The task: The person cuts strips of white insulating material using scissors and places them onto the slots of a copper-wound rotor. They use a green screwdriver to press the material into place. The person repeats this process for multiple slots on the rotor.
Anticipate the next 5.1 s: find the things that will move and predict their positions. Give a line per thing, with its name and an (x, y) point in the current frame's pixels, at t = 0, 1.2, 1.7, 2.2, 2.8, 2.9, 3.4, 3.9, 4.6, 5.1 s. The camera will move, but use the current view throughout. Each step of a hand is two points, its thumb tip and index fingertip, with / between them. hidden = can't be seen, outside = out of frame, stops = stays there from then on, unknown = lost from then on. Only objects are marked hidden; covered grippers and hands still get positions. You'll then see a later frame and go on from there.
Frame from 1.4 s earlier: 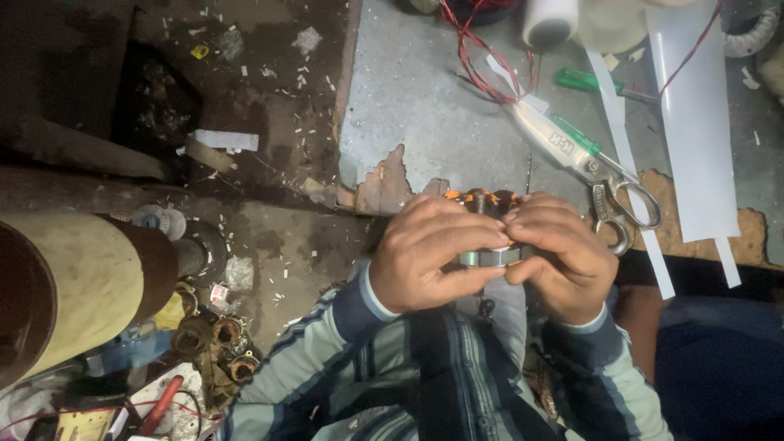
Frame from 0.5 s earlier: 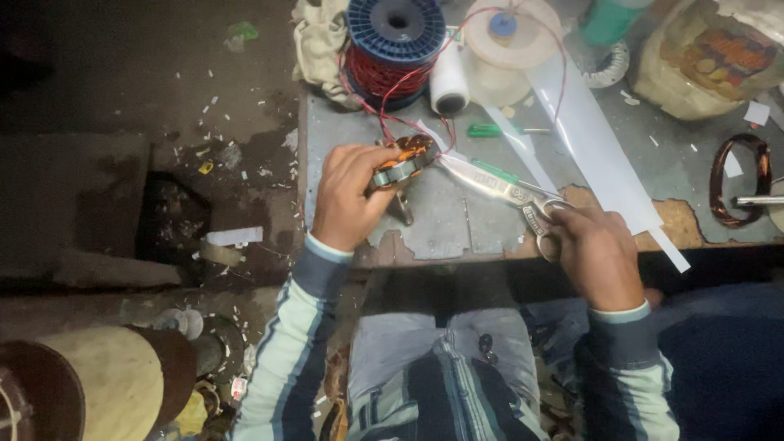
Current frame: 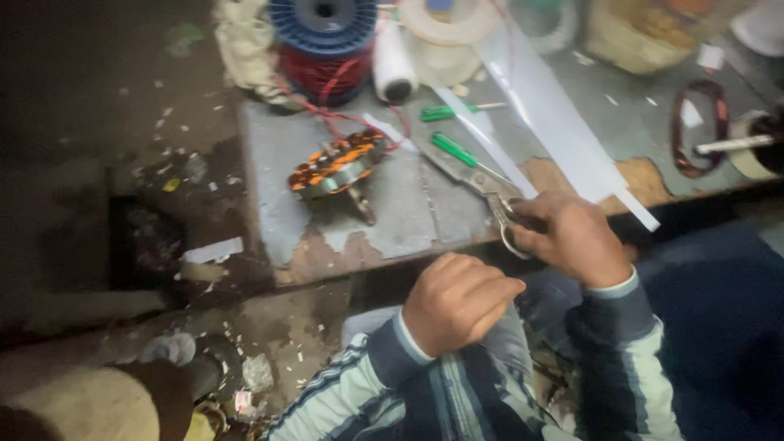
large metal scissors: (483, 186) (498, 228) (512, 254) (458, 300) (489, 296) (518, 282) (463, 276) (466, 294) (582, 259) (582, 247)
long narrow white insulation strip: (494, 149) (453, 283) (458, 288) (430, 237) (444, 263) (448, 282) (357, 268) (330, 311) (558, 257) (609, 141)
left hand: (503, 301)/(511, 287) (436, 291)/(443, 270) (432, 291)/(436, 279) (412, 246)/(413, 235) (432, 263)/(436, 249) (445, 269)/(441, 258) (331, 241)/(319, 239) (448, 353)/(440, 330) (537, 206)/(522, 193) (504, 287)/(500, 260)
right hand: (518, 234)/(520, 212) (478, 287)/(471, 282) (484, 308)/(484, 301) (464, 355)/(467, 345) (459, 337)/(469, 326) (461, 326)/(474, 310) (439, 343)/(450, 335) (463, 337)/(458, 311) (523, 294)/(536, 294) (519, 256)/(531, 254)

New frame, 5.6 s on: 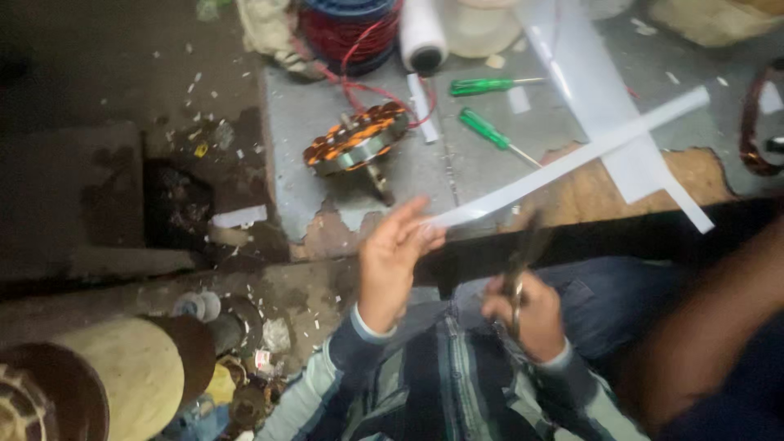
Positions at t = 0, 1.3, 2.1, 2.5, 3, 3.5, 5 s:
copper-wound rotor: (356, 141) (356, 141) (356, 141) (381, 143) (355, 142) stops
large metal scissors: (518, 269) (486, 263) (496, 160) (504, 196) (515, 178) (520, 232) (489, 197)
larger green screwdriver: (494, 136) (494, 136) (494, 136) (624, 134) (535, 128) stops
long narrow white insulation strip: (570, 162) (542, 174) (547, 224) (547, 224) (547, 224) (584, 212) (540, 220)
left hand: (428, 232)/(427, 208) (433, 214)/(437, 196) (392, 211)/(396, 184) (389, 163)/(378, 109) (455, 253)/(441, 219) (454, 221)/(461, 205) (405, 227)/(421, 198)
right hand: (483, 303)/(494, 293) (464, 318)/(472, 311) (509, 140)/(510, 131) (585, 148)/(600, 130) (558, 164)/(559, 150) (532, 267)/(546, 240) (544, 215)/(548, 193)

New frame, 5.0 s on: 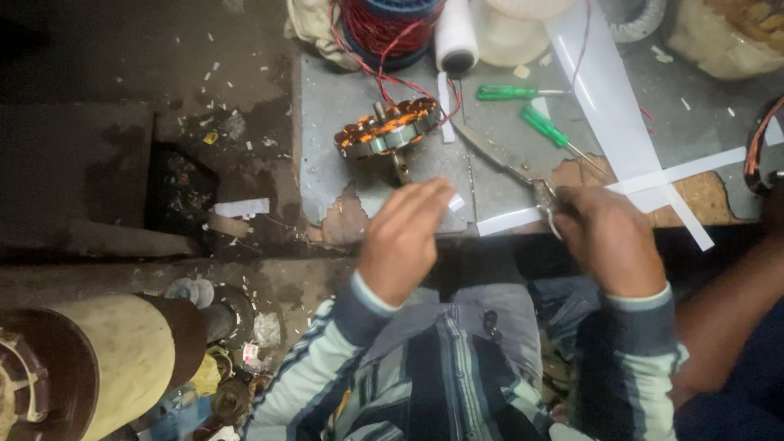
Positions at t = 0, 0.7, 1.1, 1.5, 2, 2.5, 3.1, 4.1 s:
copper-wound rotor: (387, 129) (415, 143) (424, 186) (424, 186) (419, 191) (427, 185) (424, 184) (420, 187)
large metal scissors: (529, 179) (521, 157) stops
larger green screwdriver: (554, 134) (553, 144) (627, 160) (567, 144) (490, 174) (574, 144) (541, 101) (509, 126)
left hand: (428, 214)/(448, 186) (421, 160)/(418, 127) (426, 202)/(406, 164) (425, 205)/(414, 165) (428, 209)/(422, 166) (432, 202)/(424, 168) (424, 200)/(413, 167) (426, 202)/(417, 166)
right hand: (555, 219)/(560, 198) (563, 153)/(574, 149) (593, 167)/(604, 147) (543, 171)/(547, 125) (466, 195)/(475, 155) (551, 163)/(566, 124) (552, 119)/(555, 95) (468, 190)/(462, 177)

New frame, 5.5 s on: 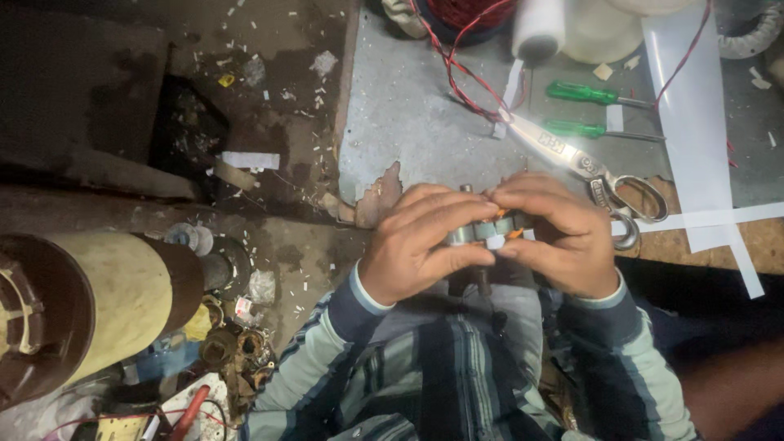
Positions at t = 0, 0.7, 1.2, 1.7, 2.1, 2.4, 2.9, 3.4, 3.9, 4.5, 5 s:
copper-wound rotor: (481, 228) (482, 231) (482, 234) (483, 229) (490, 216) (489, 216) (483, 228) (482, 236) (481, 240) (496, 235) (499, 231)
larger green screwdriver: (588, 130) (588, 130) (588, 130) (588, 130) (588, 130) (588, 130) (588, 130) (588, 130) (588, 130) (580, 135) (724, 268)
left hand: (489, 254)/(487, 208) (490, 261)/(486, 212) (492, 262)/(483, 216) (489, 254)/(483, 205) (487, 236)/(490, 190) (486, 236)/(489, 192) (485, 250)/(479, 210) (495, 280)/(488, 236) (500, 289)/(491, 243) (502, 278)/(502, 238) (521, 277)/(515, 234)
right hand: (501, 251)/(500, 197) (502, 250)/(497, 199) (498, 254)/(498, 203) (496, 246)/(499, 197) (521, 261)/(505, 227) (524, 268)/(495, 233) (500, 241)/(492, 195) (515, 283)/(507, 227) (514, 291)/(508, 239) (603, 174)/(608, 148) (706, 278)/(731, 238)

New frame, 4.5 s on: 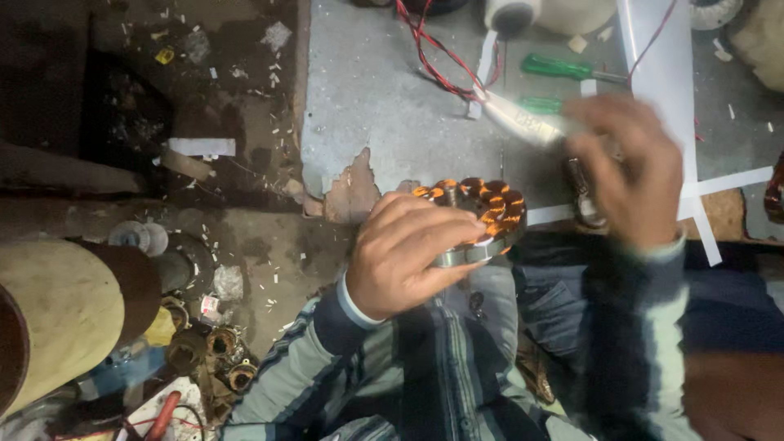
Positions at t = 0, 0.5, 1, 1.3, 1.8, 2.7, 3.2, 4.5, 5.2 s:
copper-wound rotor: (469, 223) (472, 218) (479, 220) (481, 218) (485, 214) (482, 217) (487, 216) (451, 176) (461, 182)
larger green screwdriver: (551, 107) (701, 250) (657, 307) (657, 229) (672, 267) (659, 311) (653, 329) (668, 233) (671, 196)
left hand: (477, 267)/(475, 227) (496, 264)/(489, 222) (502, 264)/(502, 228) (507, 262)/(507, 227) (507, 262)/(505, 227) (505, 267)/(499, 236) (505, 265)/(492, 230) (455, 193)/(441, 150) (450, 209)/(452, 161)
right hand: (575, 148)/(579, 119) (680, 257)/(705, 215) (593, 307)/(590, 274) (620, 236)/(628, 225) (618, 262)/(656, 242) (635, 295)/(604, 280) (614, 291)/(560, 274) (625, 231)/(623, 210) (612, 199)/(664, 157)

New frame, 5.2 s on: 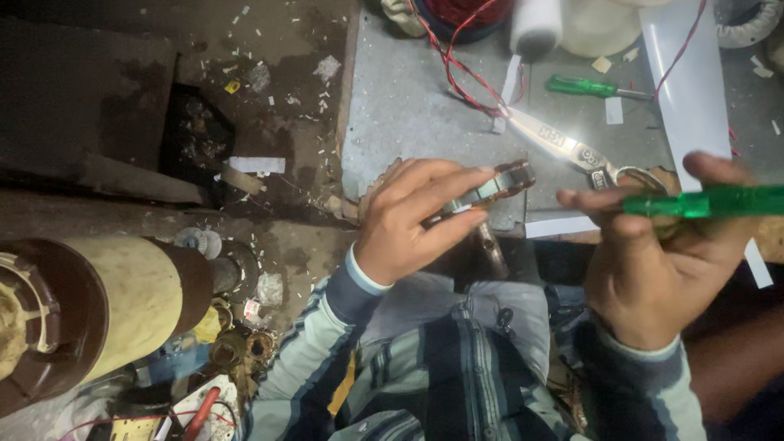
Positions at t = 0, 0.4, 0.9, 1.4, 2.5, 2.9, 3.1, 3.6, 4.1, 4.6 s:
copper-wound rotor: (481, 192) (473, 184) (477, 182) (480, 178) (475, 116) stops
large metal scissors: (589, 159) (589, 159) (589, 159) (589, 159) (583, 163) (548, 233) (542, 208) (494, 314) (545, 287) (516, 296)
larger green screwdriver: (680, 205) (606, 151) (675, 174) (656, 169) (621, 100) stops
long narrow white insulation strip: (582, 224) (582, 224) (582, 224) (582, 224) (613, 220) (683, 222) (684, 192) (564, 177) (650, 142) (658, 170)
left hand: (472, 218)/(473, 173) (485, 207)/(479, 154) (479, 202)/(476, 160) (481, 197)/(478, 157) (541, 243)/(538, 223) (525, 229)/(523, 208) (521, 225)/(522, 206) (483, 218)/(486, 205) (481, 215)/(483, 199) (499, 215)/(501, 198)
right hand: (625, 209)/(679, 170) (539, 185)/(590, 118) (610, 184)/(674, 132) (600, 168)/(631, 144) (621, 212)/(634, 195) (575, 251)/(571, 237) (554, 234)/(551, 218) (527, 363)/(508, 294) (578, 331)/(549, 287) (511, 354)/(513, 337)

